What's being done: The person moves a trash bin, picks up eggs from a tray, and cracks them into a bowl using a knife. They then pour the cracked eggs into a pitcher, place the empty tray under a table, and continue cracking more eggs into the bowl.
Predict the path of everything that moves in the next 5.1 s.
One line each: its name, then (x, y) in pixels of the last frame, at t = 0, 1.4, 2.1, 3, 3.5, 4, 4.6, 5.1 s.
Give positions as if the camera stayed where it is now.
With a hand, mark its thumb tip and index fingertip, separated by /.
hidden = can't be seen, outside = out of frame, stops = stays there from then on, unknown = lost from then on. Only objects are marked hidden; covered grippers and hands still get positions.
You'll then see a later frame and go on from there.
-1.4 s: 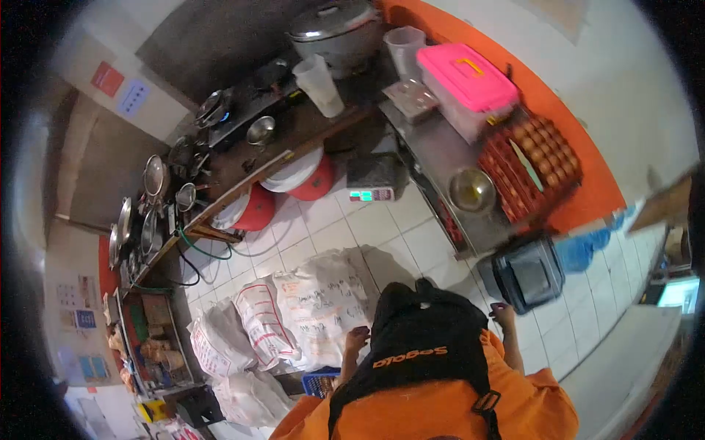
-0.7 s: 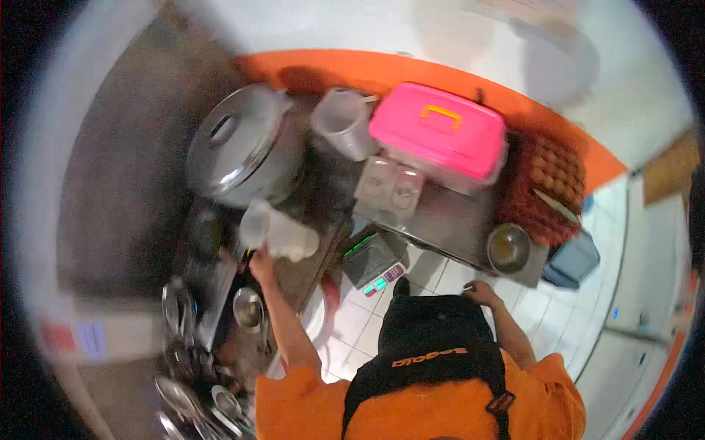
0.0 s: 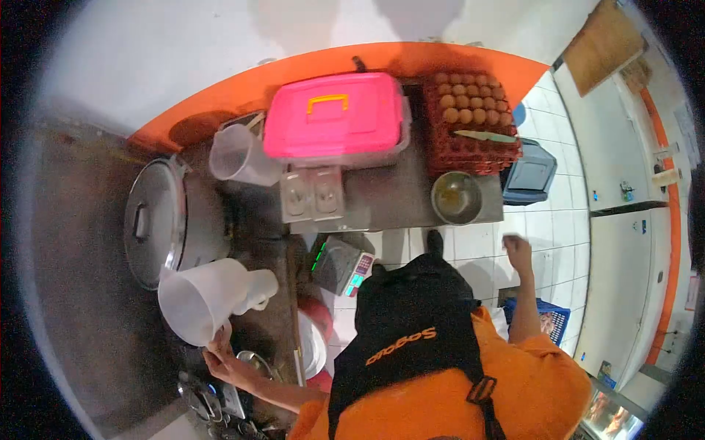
translucent plastic pitcher: (202, 297) (420, 192) (402, 193) (384, 197) (375, 199) stops
green-handled knife: (485, 136) (532, 201) (536, 207) hidden hidden (515, 198) (508, 182) (480, 181)
blue-grey trash bin lid: (530, 172) (530, 169) (536, 169) (505, 216) (489, 237) (509, 230) stops
brown egg: (451, 115) (451, 115) (451, 115) hidden hidden (452, 118) (464, 159) (465, 182)
left hand: (210, 341)/(213, 332) (446, 174)/(441, 155) (444, 183)/(441, 175) unknown
right hand: (506, 239)/(507, 237) (523, 193)/(521, 204) (525, 201)/(525, 214) unknown

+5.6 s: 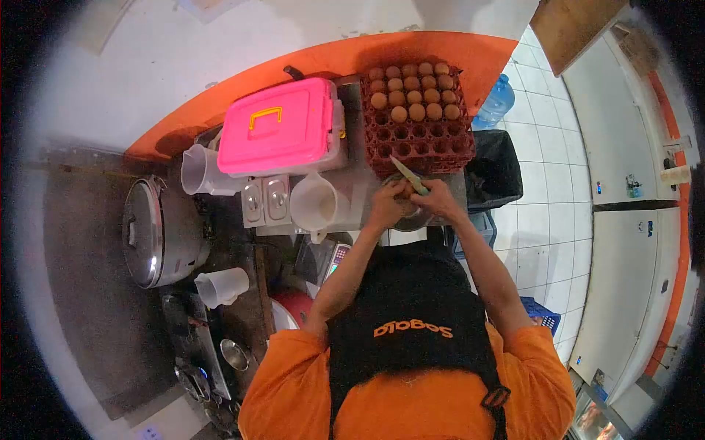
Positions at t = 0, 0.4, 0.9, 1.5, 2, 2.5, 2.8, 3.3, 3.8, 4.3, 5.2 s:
green-handled knife: (409, 175) (403, 184) (434, 164) (504, 157) (413, 160) (400, 180) (405, 186) (466, 158) (508, 160) (410, 158) (430, 166)
brown egg: (404, 190) (402, 199) (421, 182) hidden hidden hidden hidden hidden hidden hidden hidden
brown egg: (399, 114) (399, 114) (399, 114) (398, 115) (385, 169) (399, 193) (406, 198) (453, 170) hidden hidden hidden
brown egg: (416, 112) (416, 112) (416, 112) (416, 112) (416, 112) (416, 112) (416, 112) (416, 112) (417, 113) (389, 157) (415, 182)
left hand: (413, 203)/(409, 180) (407, 204)/(405, 186) (424, 190)/(413, 156) (399, 125)/(395, 102) (391, 173)/(386, 159) (411, 205)/(403, 182) (409, 204)/(409, 184) (448, 185)/(443, 152) (417, 123)/(415, 97) (394, 163)/(391, 146) (418, 193)/(413, 167)
right hand: (412, 198)/(419, 194) (408, 201)/(412, 194) (424, 186)/(430, 184) (502, 168)/(498, 170) (411, 179)/(420, 179) (405, 198)/(410, 194) (411, 199)/(413, 190) (456, 173)/(454, 176) (506, 170)/(503, 170) (408, 177)/(414, 175) (424, 190)/(427, 188)

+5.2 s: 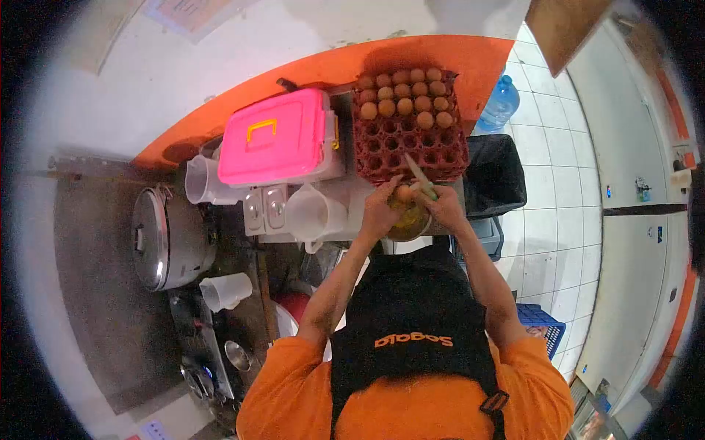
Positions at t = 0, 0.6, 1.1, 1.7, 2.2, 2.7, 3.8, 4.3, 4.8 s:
green-handled knife: (421, 177) (523, 178) (413, 172) (396, 194) (496, 162) (493, 161) (394, 188) (394, 194) (429, 182)
brown egg: (405, 194) (502, 172) hidden hidden hidden hidden hidden hidden hidden
brown egg: (425, 120) (426, 120) (395, 160) (396, 209) (477, 169) hidden hidden hidden hidden
brown egg: (444, 120) (444, 120) (444, 120) (444, 120) (444, 120) (445, 118) (394, 203) (395, 209) (416, 195)
left hand: (408, 205)/(402, 179) (421, 133)/(428, 109) (400, 166)/(393, 147) (399, 220)/(397, 197) (465, 186)/(466, 143) (447, 123)/(445, 102) (400, 213)/(394, 187) (402, 217)/(398, 194) (413, 205)/(409, 176)
right hand: (414, 202)/(419, 200) (517, 185)/(518, 185) (412, 184)/(420, 182) (405, 211)/(406, 194) (470, 176)/(476, 164) (492, 174)/(489, 177) (401, 210)/(404, 198) (398, 215)/(404, 202) (418, 206)/(423, 194)

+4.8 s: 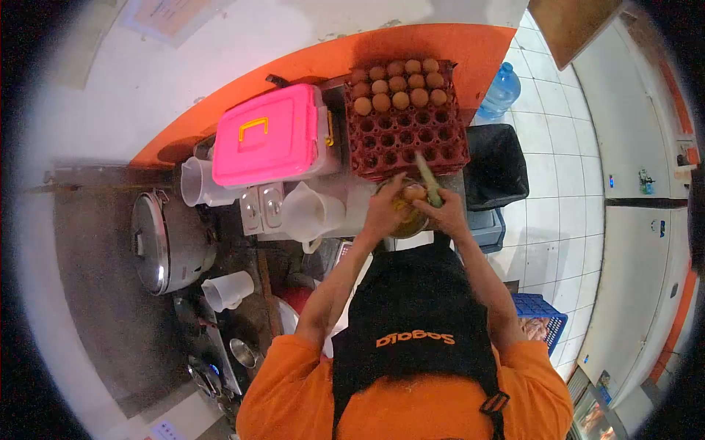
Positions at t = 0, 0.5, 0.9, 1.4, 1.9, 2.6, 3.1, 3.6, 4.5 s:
green-handled knife: (427, 179) (525, 170) (408, 145) (395, 175) (397, 201) (523, 159) (407, 144) (391, 168) (470, 158)
brown egg: (414, 194) (505, 170) hidden hidden hidden hidden hidden hidden hidden
brown egg: (362, 106) (362, 105) (368, 127) (388, 194) (397, 209) (505, 159) hidden hidden hidden
brown egg: (381, 102) (381, 102) (381, 102) (381, 102) (381, 102) (382, 100) (374, 139) (388, 189) (444, 173)
left hand: (411, 205)/(406, 174) (363, 118)/(362, 96) (372, 133)/(364, 118) (394, 204)/(387, 180) (398, 221)/(395, 199) (398, 115)/(399, 94) (380, 143)/(371, 126) (390, 202)/(386, 179) (439, 190)/(433, 150)
right hand: (416, 206)/(421, 192) (513, 180)/(517, 173) (412, 169)/(418, 165) (392, 200)/(399, 187) (399, 211)/(397, 192) (504, 169)/(513, 163) (411, 167)/(416, 168) (387, 196)/(395, 182) (443, 178)/(449, 167)

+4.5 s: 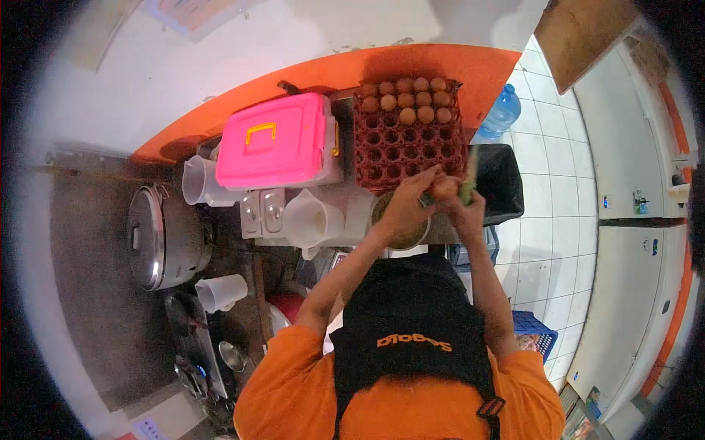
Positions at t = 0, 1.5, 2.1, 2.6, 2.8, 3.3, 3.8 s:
green-handled knife: (470, 175) (396, 206) (411, 194) (518, 195) (480, 176) (410, 179) (392, 207)
brown egg: (408, 115) (396, 219) (400, 212) (494, 187) hidden hidden hidden
brown egg: (425, 114) (425, 114) (425, 114) (427, 115) (424, 120) (386, 199) (393, 220)
left hand: (440, 204)/(437, 166) (398, 229)/(395, 207) (402, 221)/(401, 194) (423, 124)/(427, 99) (430, 129)/(424, 106) (389, 205)/(384, 184) (394, 230)/(393, 210)
right hand: (445, 193)/(450, 182) (400, 225)/(405, 209) (409, 215)/(411, 202) (507, 203)/(515, 199) (480, 195)/(482, 200) (395, 201)/(408, 185) (399, 221)/(401, 207)

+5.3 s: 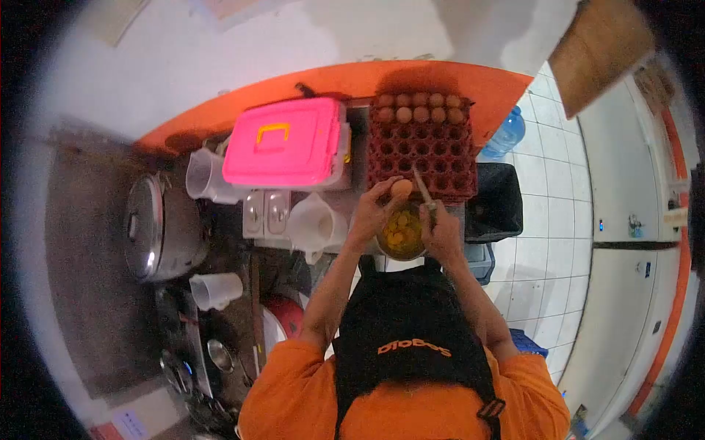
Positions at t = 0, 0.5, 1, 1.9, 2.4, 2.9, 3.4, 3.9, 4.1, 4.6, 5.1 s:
green-handled knife: (423, 191) (403, 210) (422, 205) (428, 176) (396, 191) (403, 217) (487, 191) (493, 197) (439, 174) (400, 191) (408, 223)
brown egg: (402, 189) (401, 224) (412, 220) hidden hidden hidden hidden hidden hidden hidden hidden
brown egg: (386, 114) (386, 114) (386, 114) (384, 143) (388, 206) (402, 228) (467, 200) hidden hidden hidden hidden
brown egg: (404, 114) (404, 114) (404, 114) (404, 114) (404, 114) (404, 114) (404, 114) (405, 114) (408, 146) (395, 209) (402, 228)
left hand: (405, 195)/(400, 179) (407, 235)/(405, 215) (413, 234)/(416, 207) (388, 145)/(377, 128) (391, 215)/(384, 192) (400, 235)/(403, 215) (445, 198)/(449, 163) (409, 122)/(405, 96) (412, 153)/(407, 136) (399, 222)/(395, 196) (397, 240)/(400, 221)
right hand: (418, 209)/(426, 206) (405, 230)/(409, 222) (418, 225)/(419, 220) (427, 194)/(433, 193) (394, 211)/(399, 196) (409, 231)/(410, 217) (461, 206)/(466, 195) (487, 209)/(486, 211) (440, 190)/(445, 192) (399, 213)/(403, 195) (409, 229)/(411, 213)

